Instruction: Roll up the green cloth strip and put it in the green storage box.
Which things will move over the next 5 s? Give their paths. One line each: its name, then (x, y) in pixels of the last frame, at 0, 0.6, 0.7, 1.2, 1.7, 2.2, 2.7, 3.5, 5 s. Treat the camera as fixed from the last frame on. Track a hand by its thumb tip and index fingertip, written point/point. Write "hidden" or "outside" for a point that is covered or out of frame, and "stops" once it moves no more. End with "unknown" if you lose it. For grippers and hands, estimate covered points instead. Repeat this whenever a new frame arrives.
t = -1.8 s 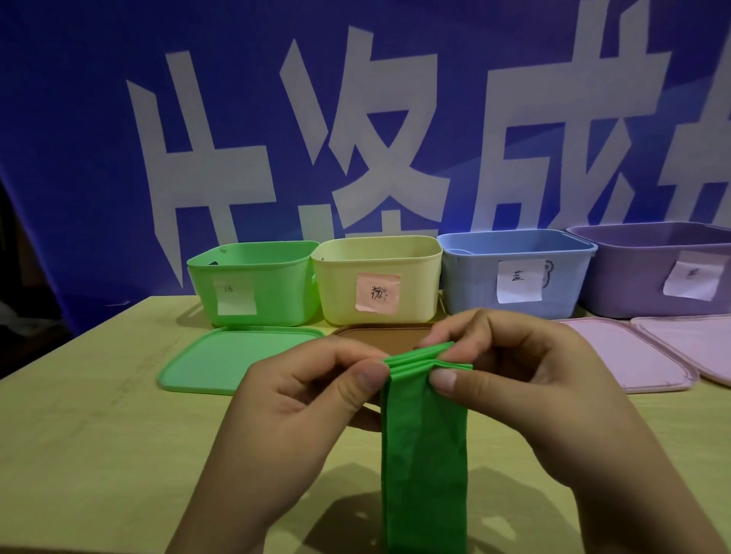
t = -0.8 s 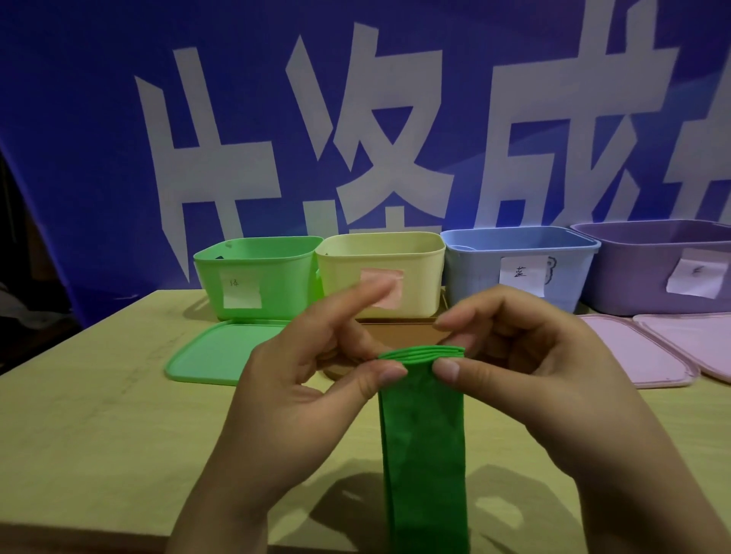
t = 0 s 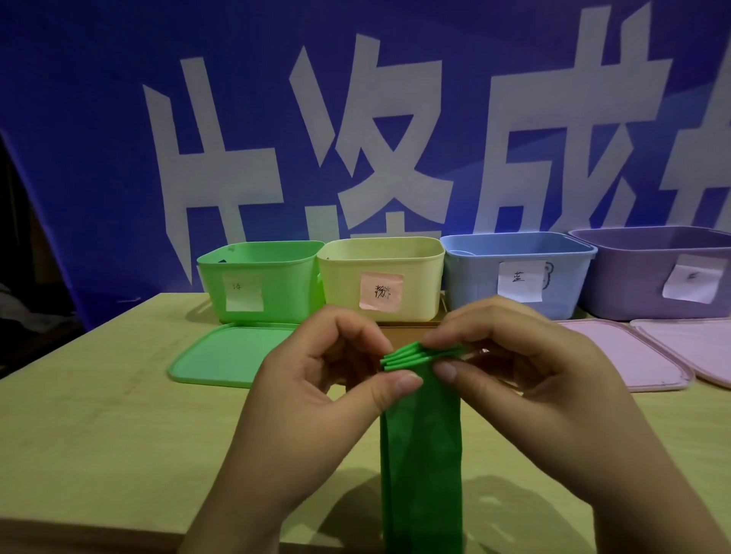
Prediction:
green cloth strip: (421, 445) (420, 460) (418, 462) (422, 457) (410, 465) (415, 471) (409, 455) (412, 414) (414, 404)
left hand: (447, 388)/(399, 348) (419, 373)/(421, 331) (418, 367)/(431, 342) (406, 349)/(431, 337) (418, 333)/(427, 341) (414, 348)/(431, 350) (408, 358)/(425, 328) (432, 320)/(451, 295) (417, 326)/(447, 298)
right hand: (440, 368)/(419, 347) (448, 370)/(425, 348) (448, 367)/(423, 341) (448, 346)/(415, 335) (436, 354)/(404, 348) (436, 364)/(391, 331) (424, 319)/(398, 301) (438, 275)/(419, 255) (430, 288)/(406, 259)

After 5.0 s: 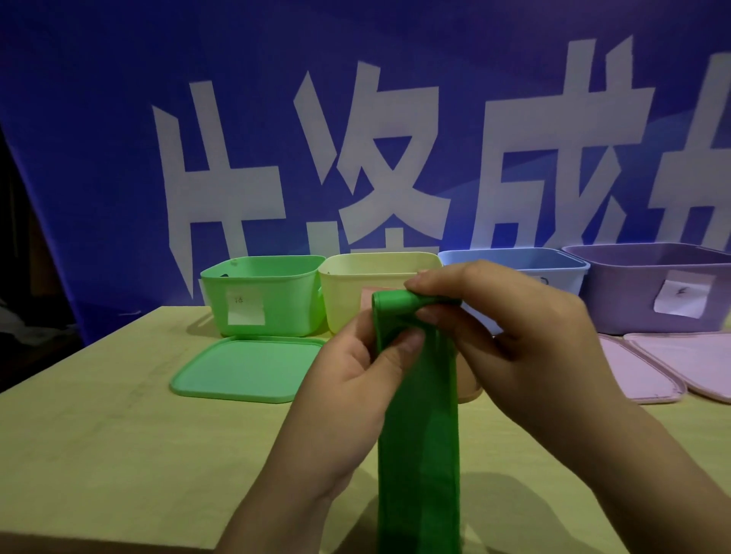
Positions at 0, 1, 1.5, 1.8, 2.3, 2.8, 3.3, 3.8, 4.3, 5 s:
green cloth strip: (418, 414) (396, 427) (395, 431) (399, 424) (436, 411) (422, 404) (426, 407) (431, 408) (418, 433) (402, 407)
left hand: (420, 340)/(447, 314) (400, 347)/(424, 334) (421, 358)/(417, 319) unknown
right hand: (432, 304)/(409, 276) (421, 329)/(388, 308) (417, 330)/(380, 292) (440, 311)/(397, 283) (454, 297)/(412, 264) (460, 295)/(422, 245) (459, 293)/(431, 241) (450, 306)/(427, 263) (454, 317)/(410, 277) (449, 316)/(416, 266)

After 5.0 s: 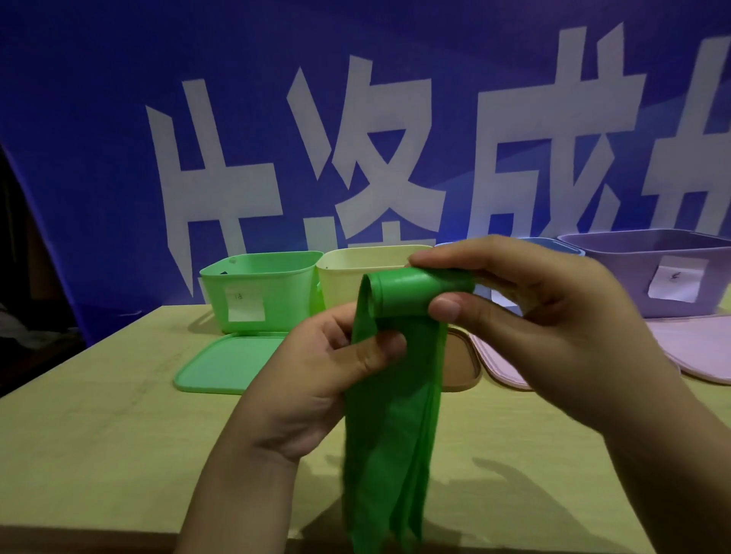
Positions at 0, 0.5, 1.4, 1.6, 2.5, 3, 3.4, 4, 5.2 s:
green cloth strip: (396, 388) (431, 390) (432, 375) (417, 395) (407, 409) (415, 391) (417, 378) (413, 369) (452, 353)
left hand: (413, 359)/(426, 306) (409, 366)/(445, 313) (441, 327)/(451, 303) (434, 349)/(444, 319) (413, 367)/(427, 333) (421, 371)/(430, 331) (424, 343)/(439, 310) (424, 349)/(445, 332) (464, 353)/(461, 311)
right hand: (439, 301)/(407, 253) (461, 300)/(424, 258) (458, 290)/(446, 249) (442, 309)/(429, 276) (434, 342)/(396, 312) (436, 339)/(417, 287) (445, 318)/(430, 278) (444, 297)/(425, 271) (448, 287)/(446, 244)

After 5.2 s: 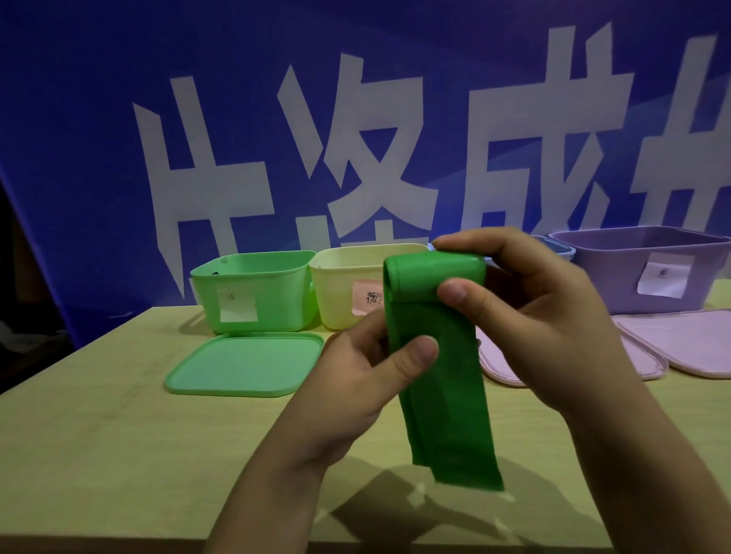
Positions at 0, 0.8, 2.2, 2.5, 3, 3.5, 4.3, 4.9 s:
green cloth strip: (443, 352) (429, 375) (428, 372) (433, 380) (413, 380) (420, 380) (428, 366) (440, 348)
left hand: (456, 352)/(452, 310) (433, 341)/(451, 349) (423, 368)/(429, 338) (424, 374)/(441, 345) (416, 337)/(434, 336) (416, 370)/(418, 330) (391, 385)/(412, 340) (401, 356)/(415, 343)
right hand: (439, 286)/(436, 242) (425, 320)/(425, 276) (447, 349)/(426, 296) (438, 346)/(419, 293) (415, 351)/(399, 297) (418, 348)/(409, 314) (468, 319)/(429, 299) (473, 314)/(449, 288)

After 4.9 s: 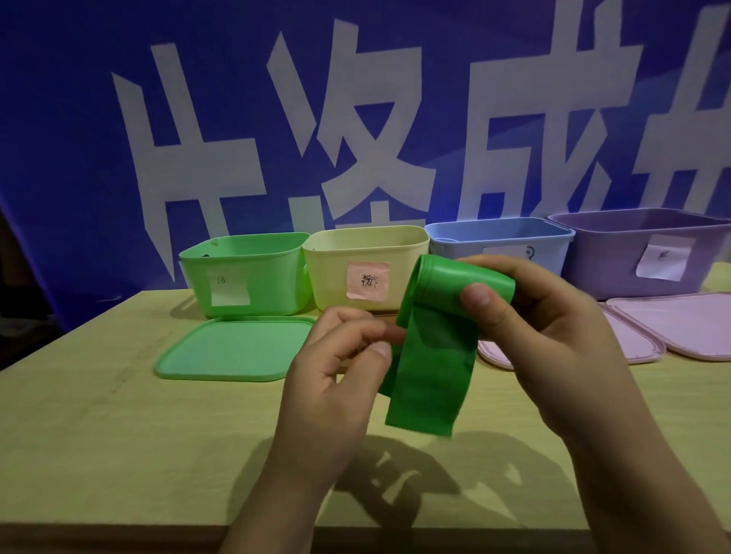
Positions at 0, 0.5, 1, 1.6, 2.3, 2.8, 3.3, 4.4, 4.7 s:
green cloth strip: (440, 331) (439, 325) (442, 340) (445, 341) (434, 341) (418, 345) (432, 326) (428, 346) (436, 346)
left hand: (398, 339)/(413, 326) (410, 335)/(401, 347) (440, 344)/(450, 334) (445, 340)/(458, 321) (460, 358)/(463, 334) (423, 358)/(429, 324) (419, 369)/(434, 329) (441, 338)/(437, 348) (446, 362)/(449, 346)
right hand: (477, 295)/(451, 267) (486, 298)/(454, 269) (451, 313)/(445, 274) (456, 318)/(440, 271) (441, 341)/(433, 286) (435, 331)/(409, 300) (463, 336)/(440, 286) (439, 372)/(428, 317) (441, 349)/(431, 311)

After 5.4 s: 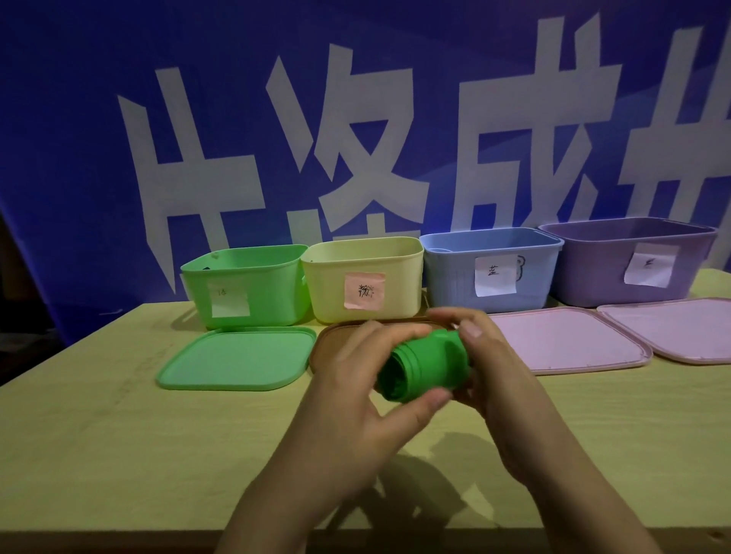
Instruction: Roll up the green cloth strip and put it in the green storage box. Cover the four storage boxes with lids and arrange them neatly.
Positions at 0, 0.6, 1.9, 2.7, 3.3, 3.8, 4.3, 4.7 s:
green cloth strip: (423, 366) (415, 374) (308, 258) (260, 223) (268, 288) (262, 291) (257, 271) (257, 271)
green plastic lid: (239, 359) (239, 359) (239, 359) (239, 359) (239, 359) (239, 359) (239, 359) (237, 317)
left hand: (456, 392)/(447, 328) (409, 340)/(423, 354) (312, 242)/(315, 265) (189, 247)/(196, 264) (203, 278)/(206, 287) (177, 318)/(179, 317) (179, 347)/(175, 340) (168, 319)/(192, 280)
right hand: (453, 327)/(416, 319) (418, 355)/(424, 352) (322, 255)/(297, 230) (247, 229)/(259, 217) (263, 290)/(269, 284) (261, 292)/(266, 270) (269, 298)/(274, 278) (282, 339)/(276, 319)

